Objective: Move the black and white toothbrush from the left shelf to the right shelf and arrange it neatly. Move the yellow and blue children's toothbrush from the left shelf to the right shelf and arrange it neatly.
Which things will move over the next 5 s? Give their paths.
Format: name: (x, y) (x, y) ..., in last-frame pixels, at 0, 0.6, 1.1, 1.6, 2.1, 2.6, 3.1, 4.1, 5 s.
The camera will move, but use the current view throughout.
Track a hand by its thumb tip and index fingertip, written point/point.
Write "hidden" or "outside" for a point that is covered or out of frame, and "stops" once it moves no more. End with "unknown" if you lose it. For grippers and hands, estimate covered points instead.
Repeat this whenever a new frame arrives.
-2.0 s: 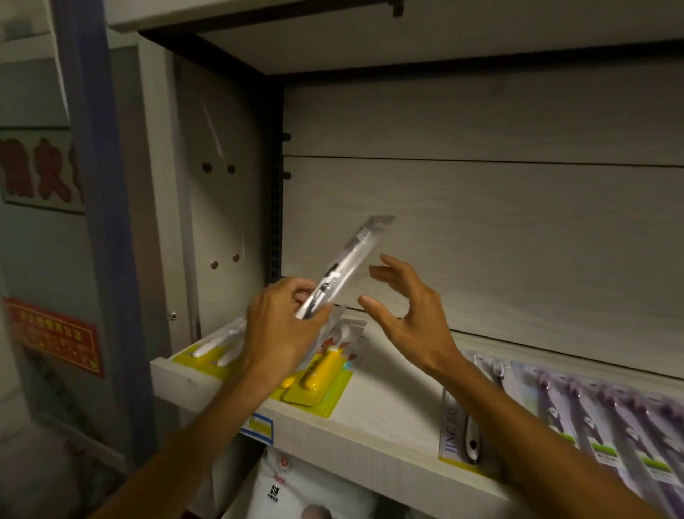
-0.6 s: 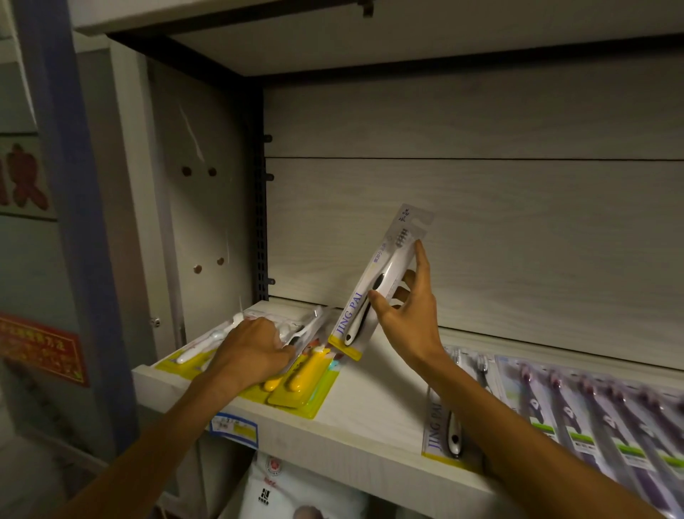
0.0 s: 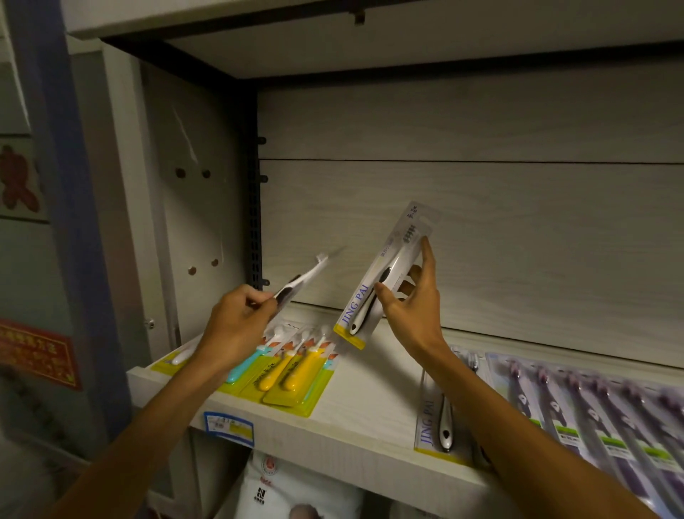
black and white toothbrush pack: (385, 275) (411, 335) (411, 377) (411, 392) (424, 400) stops
black and white toothbrush pack: (284, 293) (368, 275) (361, 278) (368, 281) (371, 287) (383, 345) (388, 380) (400, 389) (397, 390)
left hand: (274, 293)/(275, 299) (368, 322)/(335, 279) (371, 327)/(345, 286) (372, 330)/(350, 291) (376, 333)/(346, 279) (391, 376)/(381, 335) (404, 390)/(391, 363) (410, 405)/(401, 375) (303, 319)/(280, 281)
right hand: (375, 288)/(423, 237) (412, 333)/(429, 273) (418, 363)/(419, 325) (430, 391)/(407, 358) (433, 287)/(441, 240) (438, 307)/(458, 262) (441, 311)/(456, 273) (444, 309)/(458, 273) (378, 268)/(404, 214)

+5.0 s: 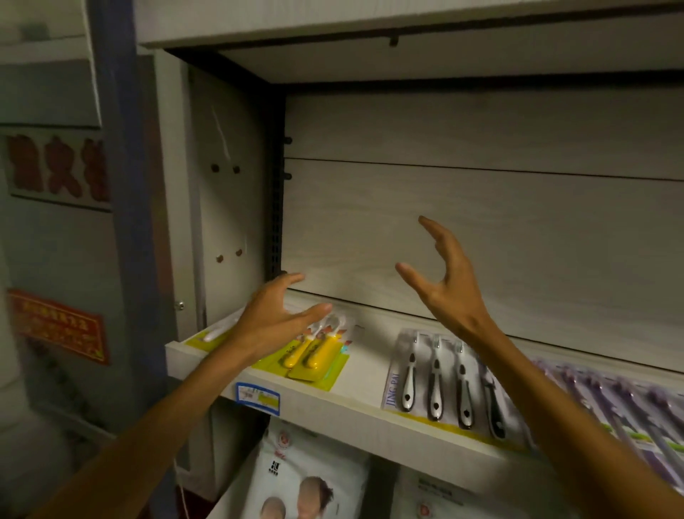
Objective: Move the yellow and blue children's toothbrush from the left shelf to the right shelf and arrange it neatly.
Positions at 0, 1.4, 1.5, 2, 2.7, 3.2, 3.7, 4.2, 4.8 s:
yellow children's toothbrush pack: (325, 351) (344, 265) (356, 263) (374, 274) (394, 273) (400, 276) (410, 292) (381, 345) (374, 367)
blue children's toothbrush pack: (281, 339) (281, 339) (281, 339) (282, 336) (282, 333) (288, 329) (294, 302) (301, 266) (282, 273)
left hand: (328, 305)/(306, 271) (347, 295)/(332, 288) (358, 298)/(342, 288) (326, 285)/(319, 277) (290, 334)/(276, 329) (296, 332)/(283, 326) (297, 317)/(285, 308) (308, 275)/(294, 248) (287, 275)/(278, 251)
right hand: (398, 262)/(423, 215) (368, 273)/(386, 244) (365, 275)/(380, 246) (367, 281)/(374, 262) (388, 275)/(400, 260) (396, 276)/(408, 262) (406, 291)/(417, 272) (378, 334)/(410, 298) (369, 350)/(374, 343)

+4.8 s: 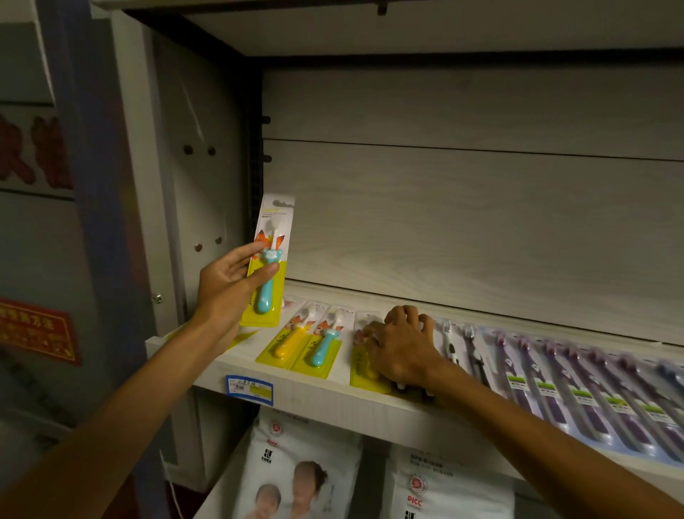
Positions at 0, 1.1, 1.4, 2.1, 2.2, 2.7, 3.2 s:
blue children's toothbrush pack: (269, 260) (281, 313) (282, 323) (288, 333) stops
white toothbrush pack with yellow card: hidden hidden hidden hidden (231, 302) (229, 309) (238, 317)
left hand: (275, 263)/(264, 238) (283, 314)/(287, 293) (286, 317)/(290, 302) (259, 301)/(266, 296) (242, 293)/(248, 287) (249, 321)/(243, 296) (259, 328)/(258, 321)
right hand: (361, 334)/(365, 327) (408, 265)/(419, 235) (409, 265)/(417, 238) (412, 268)/(417, 243) stops

